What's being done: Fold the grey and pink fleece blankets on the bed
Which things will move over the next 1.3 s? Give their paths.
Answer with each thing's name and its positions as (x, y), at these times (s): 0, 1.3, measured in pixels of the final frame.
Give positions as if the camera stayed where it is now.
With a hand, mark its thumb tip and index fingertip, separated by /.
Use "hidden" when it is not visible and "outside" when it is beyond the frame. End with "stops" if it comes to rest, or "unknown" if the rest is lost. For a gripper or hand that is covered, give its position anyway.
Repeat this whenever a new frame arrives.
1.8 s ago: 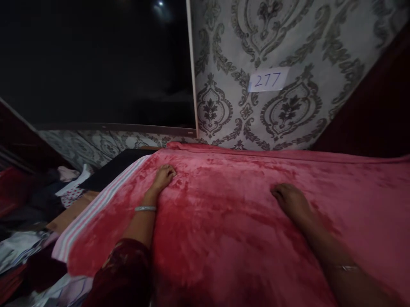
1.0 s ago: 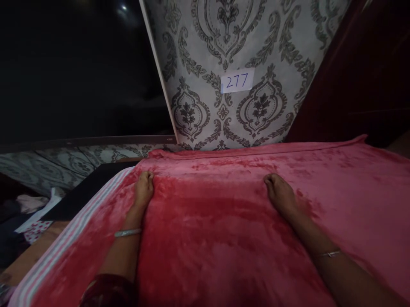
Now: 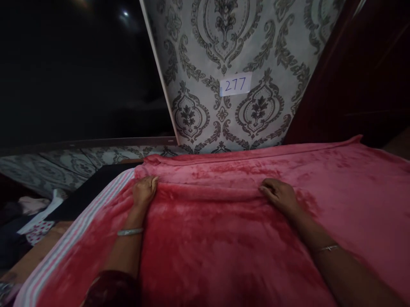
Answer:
pink fleece blanket: (234, 217) (270, 244)
left hand: (155, 178)/(154, 185) (138, 192)/(143, 189)
right hand: (258, 186)/(263, 191) (281, 194)/(279, 194)

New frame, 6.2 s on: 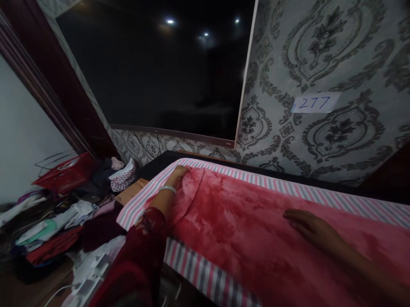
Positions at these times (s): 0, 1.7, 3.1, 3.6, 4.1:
pink fleece blanket: (288, 243) (278, 241) (301, 250) (306, 254) (319, 257)
right hand: (290, 219)/(284, 216) (276, 295)/(262, 257) unknown

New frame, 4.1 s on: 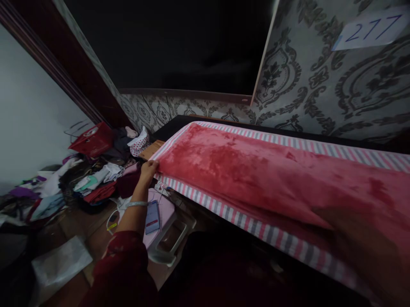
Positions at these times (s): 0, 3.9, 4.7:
pink fleece blanket: (314, 192) (257, 171) (256, 175)
left hand: (161, 160)/(158, 166) (190, 125)/(186, 127) unknown
right hand: (335, 225)/(316, 210) (245, 137)/(247, 143) (236, 135)/(240, 135)

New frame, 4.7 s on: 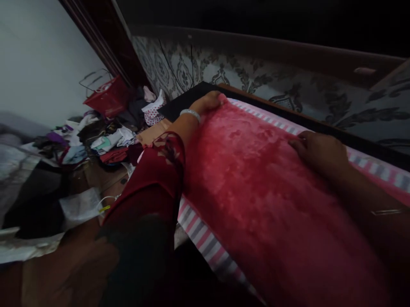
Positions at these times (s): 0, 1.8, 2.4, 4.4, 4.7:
pink fleece blanket: (301, 222) (287, 216) (260, 189) outside outside
right hand: (291, 141)/(297, 141) (286, 141)/(296, 147) (230, 114)/(232, 115) unknown

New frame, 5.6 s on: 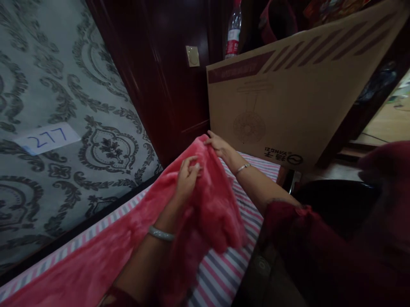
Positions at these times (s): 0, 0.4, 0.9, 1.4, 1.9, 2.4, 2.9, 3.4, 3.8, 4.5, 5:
pink fleece blanket: (128, 247) (135, 247) (137, 247) (138, 245) (151, 239) (172, 226) (182, 219) (182, 222) (181, 221) (189, 219) (175, 231)
left hand: (196, 165)/(196, 161) (183, 202)/(181, 190) (183, 202)/(181, 190) (183, 202)/(181, 190) (181, 183)/(184, 179) (207, 164)/(210, 160) (201, 156)/(199, 153) (195, 152)/(195, 155) (198, 155)/(196, 159) (201, 153)/(200, 155) (190, 169)/(184, 172)
right hand: (201, 141)/(203, 131) (208, 158)/(208, 154) (224, 185)/(217, 177) (230, 166)/(228, 165) (247, 177)/(242, 174) (246, 175)/(242, 175) (245, 174)/(242, 177) (243, 172)/(242, 174) (240, 170)/(245, 176) (249, 173)/(258, 182) (250, 174)/(259, 183)

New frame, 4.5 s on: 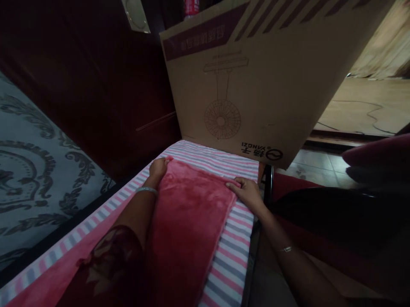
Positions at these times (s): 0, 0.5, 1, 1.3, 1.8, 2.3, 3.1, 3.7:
pink fleece blanket: (151, 264) (120, 305) outside outside outside outside outside outside
left hand: (167, 157)/(166, 159) (152, 182)/(145, 187) (135, 188)/(132, 190) (111, 214)/(109, 219) (77, 245)/(72, 249) outside outside/(108, 269) (176, 203)/(175, 187)
right hand: (226, 181)/(239, 189) (228, 181)/(240, 190) (231, 181)/(242, 190) (231, 183)/(242, 191) (232, 185)/(239, 191) (235, 192)/(240, 194) (229, 185)/(229, 183) (228, 185)/(226, 179)

